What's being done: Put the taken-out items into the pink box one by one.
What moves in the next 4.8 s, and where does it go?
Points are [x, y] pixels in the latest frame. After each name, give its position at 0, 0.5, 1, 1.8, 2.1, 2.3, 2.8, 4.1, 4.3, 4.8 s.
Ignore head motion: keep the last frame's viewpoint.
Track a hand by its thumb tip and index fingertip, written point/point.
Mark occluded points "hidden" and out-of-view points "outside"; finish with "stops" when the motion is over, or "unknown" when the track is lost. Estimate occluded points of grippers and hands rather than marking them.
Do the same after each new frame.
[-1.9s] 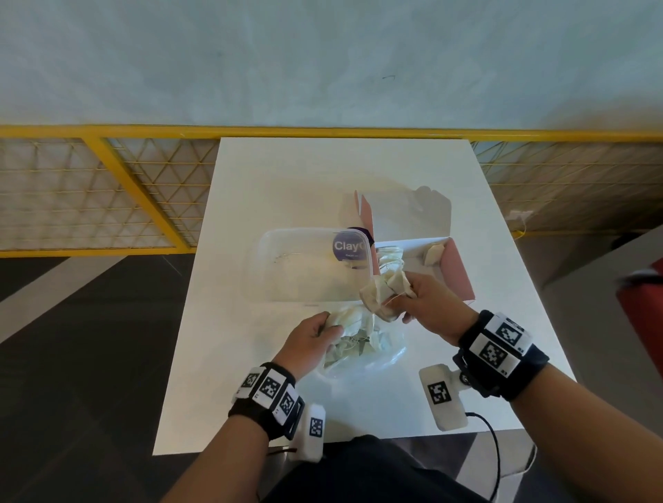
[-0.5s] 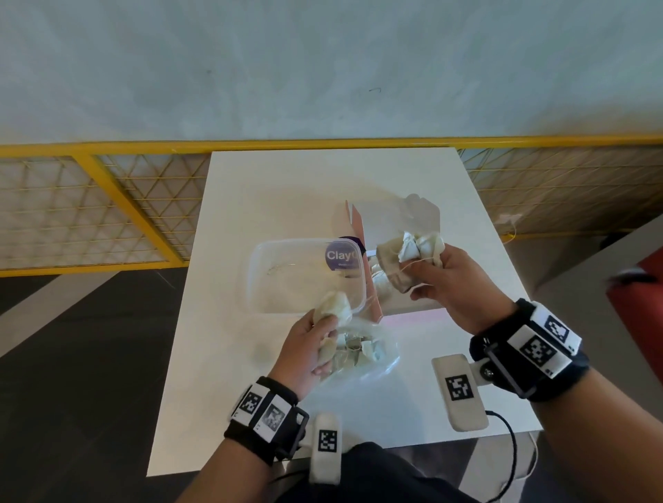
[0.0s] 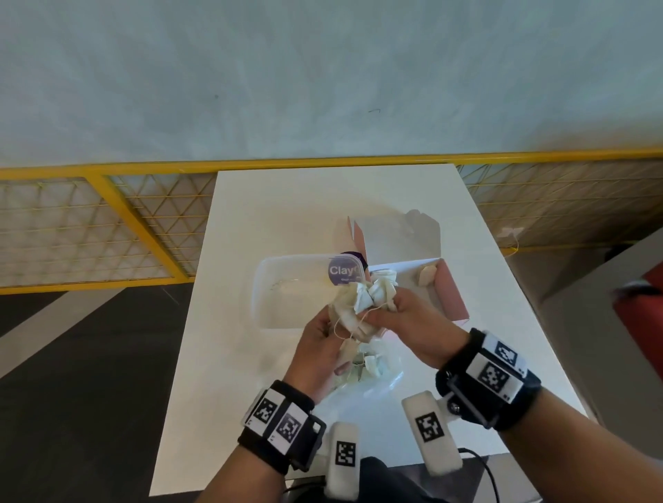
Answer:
small bunch of white tea bags: [362, 303] [345, 327] [344, 331] [345, 331] [327, 309] [336, 314] [337, 325] [331, 319] [348, 340] [353, 340]
white tea bag: hidden hidden hidden hidden hidden hidden [398, 295] [401, 311] [396, 319] [392, 324]
left hand: [357, 313]/[365, 309] [325, 313]/[345, 318] [352, 326]/[354, 317] [360, 329]/[357, 319] [335, 309]/[330, 308] [343, 311]/[341, 303] [341, 310]/[346, 306] [323, 305]/[326, 295] [357, 311]/[363, 314] [350, 315]/[362, 314]
right hand: [364, 315]/[355, 314] [342, 342]/[334, 341] [343, 343]/[349, 307] [360, 323]/[364, 319] [407, 302]/[407, 294] [379, 295]/[378, 299] [402, 282]/[403, 284] [401, 299]/[407, 303] [394, 306]/[397, 307] [386, 314]/[388, 314]

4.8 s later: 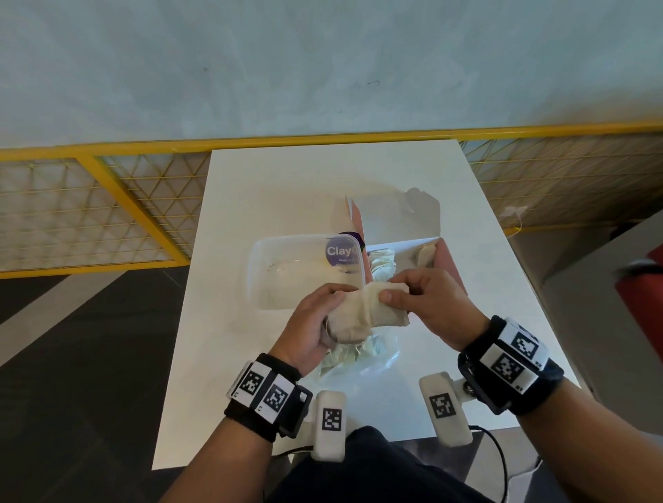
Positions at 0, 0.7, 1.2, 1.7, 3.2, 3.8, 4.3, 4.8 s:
small bunch of white tea bags: [347, 319] [343, 316] [336, 311] [339, 313] [305, 318] [345, 313] [343, 312] [337, 309]
white tea bag: [386, 304] [377, 315] [382, 324] [386, 317] hidden hidden [391, 284] hidden
left hand: [344, 294]/[357, 294] [349, 302]/[349, 294] [349, 305]/[341, 292] [351, 320]/[343, 302] [316, 322]/[308, 307] [354, 314]/[353, 294] [358, 312]/[351, 295] [365, 323]/[353, 296]
right hand: [381, 294]/[383, 293] [368, 302]/[366, 298] [372, 312]/[382, 319] [379, 310]/[380, 306] [394, 283]/[400, 292] [363, 298]/[369, 297] [373, 343]/[372, 342] [361, 316]/[358, 304]

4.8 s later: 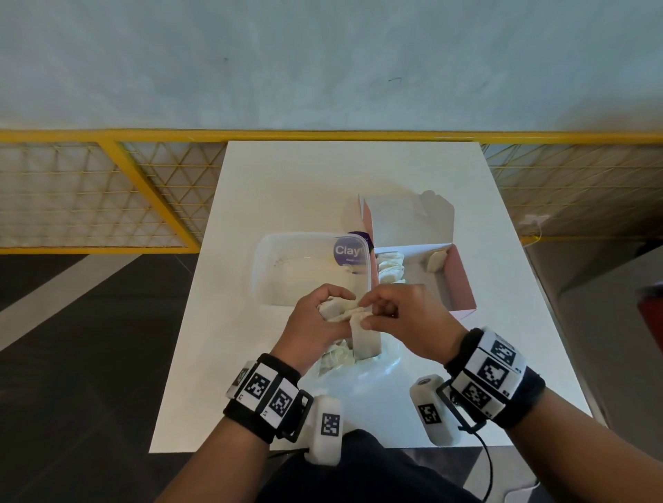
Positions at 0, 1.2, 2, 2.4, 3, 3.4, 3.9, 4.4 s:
small bunch of white tea bags: [338, 312] [333, 300] [324, 316] [325, 324] hidden hidden hidden hidden
white tea bag: [365, 336] [355, 320] [383, 310] [354, 328] [366, 323] [372, 322] [373, 328] [379, 321]
left hand: [365, 329]/[355, 301] [347, 315]/[343, 285] [313, 291]/[341, 290] [325, 294]/[351, 295] [338, 296]/[354, 289] [338, 299]/[336, 313] [359, 318]/[368, 317] [397, 348]/[383, 310]
right hand: [361, 322]/[360, 310] [361, 312]/[358, 297] [390, 300]/[384, 291] [354, 316]/[354, 310] [368, 311]/[372, 314] [373, 317]/[372, 310] [372, 320]/[373, 318] [385, 316]/[377, 301]

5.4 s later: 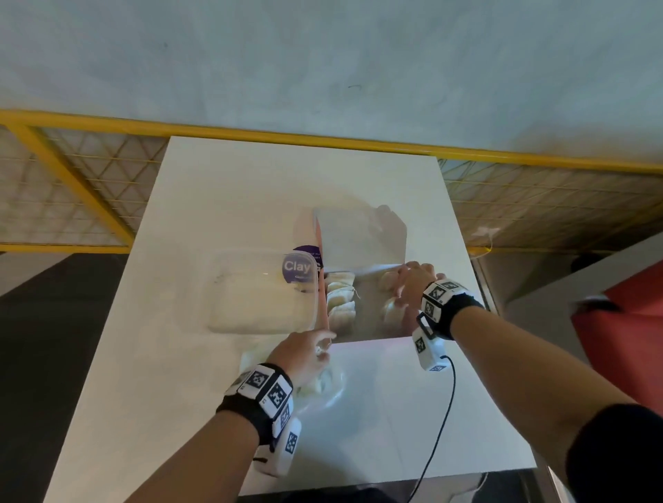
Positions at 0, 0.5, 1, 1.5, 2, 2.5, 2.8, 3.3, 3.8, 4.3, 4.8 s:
small bunch of white tea bags: hidden hidden hidden hidden [285, 358] [291, 351] [261, 353] hidden hidden hidden hidden
white tea bag: [394, 310] [390, 292] [389, 282] [389, 288] [389, 294] stops
white tea bag: hidden hidden hidden hidden hidden hidden [317, 353] [292, 372] [300, 361] [309, 356] [295, 385]
left hand: [330, 350]/[337, 331] [329, 346]/[337, 332] [333, 347]/[340, 333] [304, 319]/[308, 312] [275, 317]/[307, 335] [286, 363]/[297, 356] [263, 343]/[288, 348] [284, 366]/[297, 362] [281, 347]/[295, 370] [297, 366]/[304, 367] [233, 302]/[291, 315]
right hand: [405, 308]/[398, 299] [398, 283]/[393, 273] [386, 304]/[383, 297] [362, 306]/[359, 304] [300, 354]/[305, 357] [310, 346]/[315, 350] [327, 345]/[326, 347] [297, 364]/[294, 334] [307, 350]/[315, 357] [310, 345]/[315, 350] [289, 381]/[282, 357]

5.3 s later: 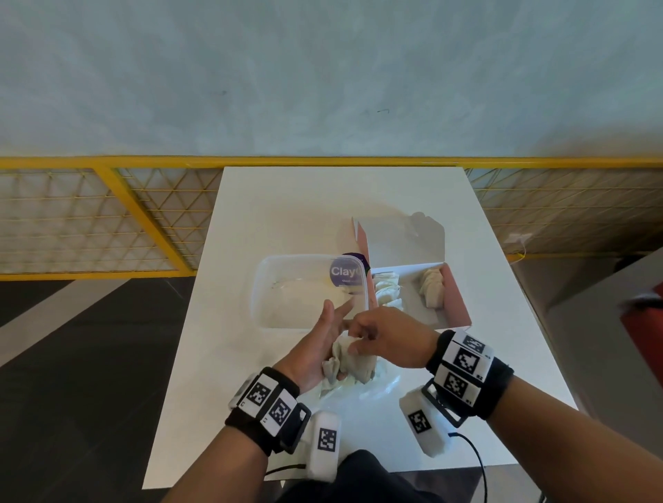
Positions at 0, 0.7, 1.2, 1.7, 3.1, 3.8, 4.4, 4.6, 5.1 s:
white tea bag: [357, 358] [364, 341] [359, 347] [364, 338] [389, 318] [390, 309] stops
large bunch of white tea bags: hidden hidden hidden hidden hidden hidden hidden [351, 359] [329, 364]
clear plastic bag of tea bags: [359, 382] [359, 382] [359, 382] [359, 382] [359, 382] [359, 382] [359, 382] [359, 382] [333, 371]
left hand: [331, 301]/[359, 297] [345, 331]/[351, 336] [356, 340]/[361, 337] [370, 356]/[369, 345] [385, 336]/[390, 328] [384, 339]/[390, 332] [385, 335]/[393, 328] [333, 307]/[340, 306] [322, 388]/[316, 351]
right hand: [348, 349]/[352, 342] [363, 337]/[360, 322] [353, 353]/[351, 344] [365, 343]/[364, 311] [391, 326]/[385, 313] [388, 320]/[398, 303] [395, 308]/[406, 300] [397, 302]/[407, 292] [337, 385]/[346, 344]

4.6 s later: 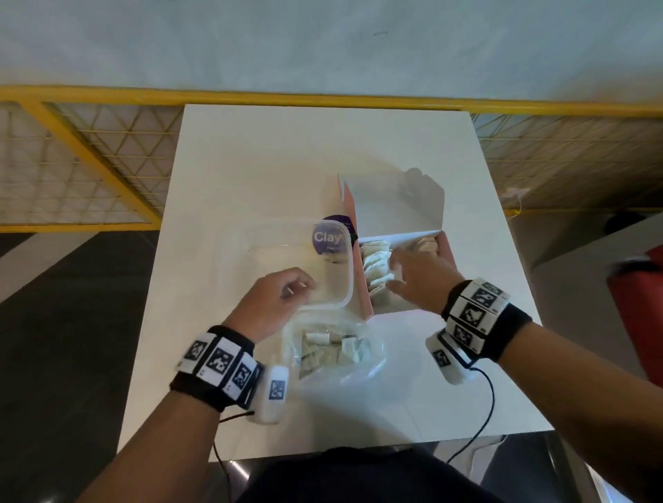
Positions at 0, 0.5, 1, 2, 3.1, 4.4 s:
large bunch of white tea bags: [331, 351] [308, 350] [295, 363] hidden [315, 338] [305, 337]
clear plastic bag of tea bags: [337, 353] [313, 351] [309, 350] [302, 355] [312, 371] [322, 377]
left hand: [312, 290]/[319, 290] [300, 371]/[295, 329] [301, 380]/[291, 319] [299, 386]/[290, 323] [304, 382]/[291, 309] [303, 349]/[317, 323]
right hand: [385, 281]/[397, 269] [316, 367]/[328, 322] [305, 383]/[295, 343] [289, 389]/[295, 352] [311, 348]/[313, 348] [311, 331]/[308, 312]

